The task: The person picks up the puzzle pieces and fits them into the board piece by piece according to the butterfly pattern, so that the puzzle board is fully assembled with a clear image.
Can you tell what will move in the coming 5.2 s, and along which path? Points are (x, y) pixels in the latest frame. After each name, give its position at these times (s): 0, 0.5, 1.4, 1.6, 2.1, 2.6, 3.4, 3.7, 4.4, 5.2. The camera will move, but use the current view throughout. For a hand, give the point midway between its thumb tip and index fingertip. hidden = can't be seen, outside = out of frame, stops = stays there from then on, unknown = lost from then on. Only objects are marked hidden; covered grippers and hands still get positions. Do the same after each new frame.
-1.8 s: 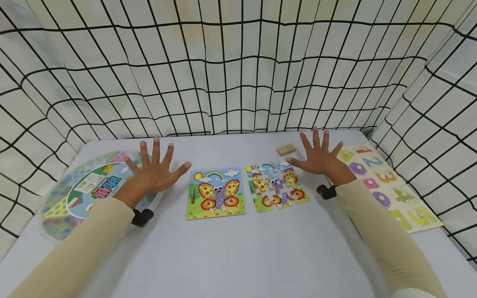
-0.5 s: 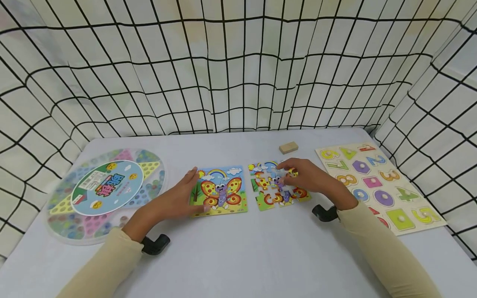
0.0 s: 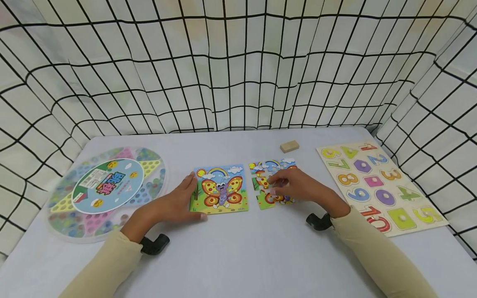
green corner puzzle piece with grass: (265, 200) (265, 201) (265, 204) (264, 203) (250, 198) (238, 199) (224, 199) (215, 200) (202, 202) (202, 203)
right hand: (260, 188) (255, 196) (253, 194) (253, 194) (242, 189) (224, 190) (213, 193) (205, 192) (195, 195) (196, 199)

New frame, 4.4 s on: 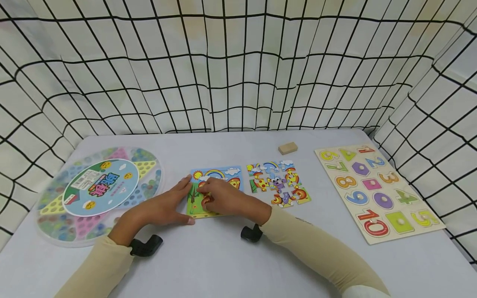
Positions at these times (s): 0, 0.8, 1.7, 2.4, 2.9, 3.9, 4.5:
right hand: (192, 197) (192, 201) (206, 193) (239, 184) (255, 188) (273, 195) (272, 200)

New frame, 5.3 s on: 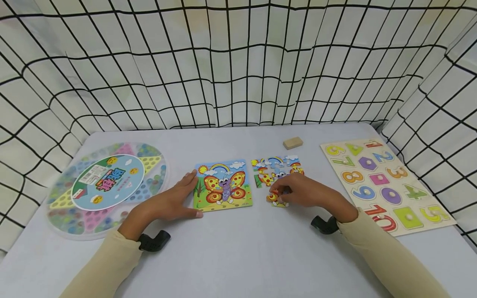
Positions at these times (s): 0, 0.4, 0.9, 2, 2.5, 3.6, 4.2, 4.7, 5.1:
puzzle piece with purple butterfly tail: (277, 199) (268, 192) (254, 192) (227, 194) (224, 196) stops
right hand: (266, 197) (256, 188) (242, 188) (215, 191) (211, 194) (209, 195) (210, 192) (224, 180) (235, 179)

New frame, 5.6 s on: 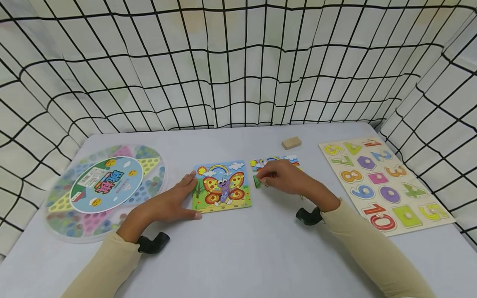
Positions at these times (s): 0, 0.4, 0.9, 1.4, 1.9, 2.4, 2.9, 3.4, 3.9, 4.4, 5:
corner puzzle piece with red wing: (305, 190) (305, 190) (305, 190) (306, 190) (304, 189) (308, 189) (308, 189) (300, 187) (286, 184) (268, 184) (248, 188)
right hand: (252, 180) (265, 183) (283, 183) (295, 186) (294, 187) (296, 188) (297, 182) (290, 180) (276, 176) (260, 176) (239, 180)

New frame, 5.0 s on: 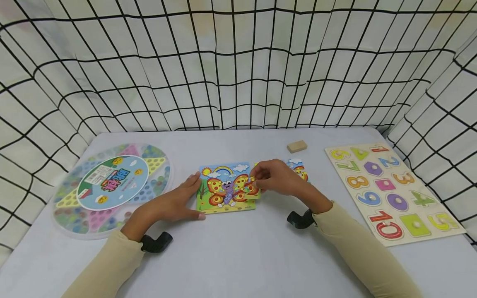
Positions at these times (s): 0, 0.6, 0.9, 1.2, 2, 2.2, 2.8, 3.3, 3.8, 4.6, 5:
corner puzzle piece with red wing: (252, 190) (243, 195) (243, 197) stops
right hand: (243, 182) (230, 187) (231, 188) (231, 193) (231, 193) (236, 184) (252, 180) (255, 180) (253, 182) (251, 185) (248, 183)

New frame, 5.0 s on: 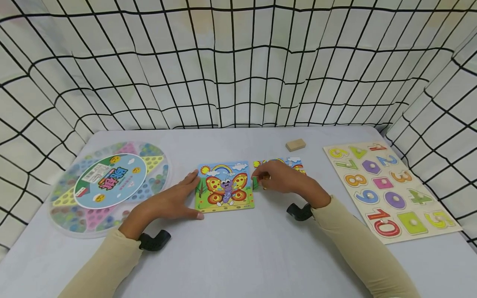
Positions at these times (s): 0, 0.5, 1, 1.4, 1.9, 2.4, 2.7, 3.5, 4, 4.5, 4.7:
puzzle piece with reeds and yellow wing: (259, 182) (245, 181) (236, 182) (228, 183) (215, 183) (206, 184) stops
right hand: (247, 181) (232, 179) (223, 179) (216, 180) (206, 179) (198, 179) (196, 181) (197, 182) (200, 180) (220, 168) (235, 166)

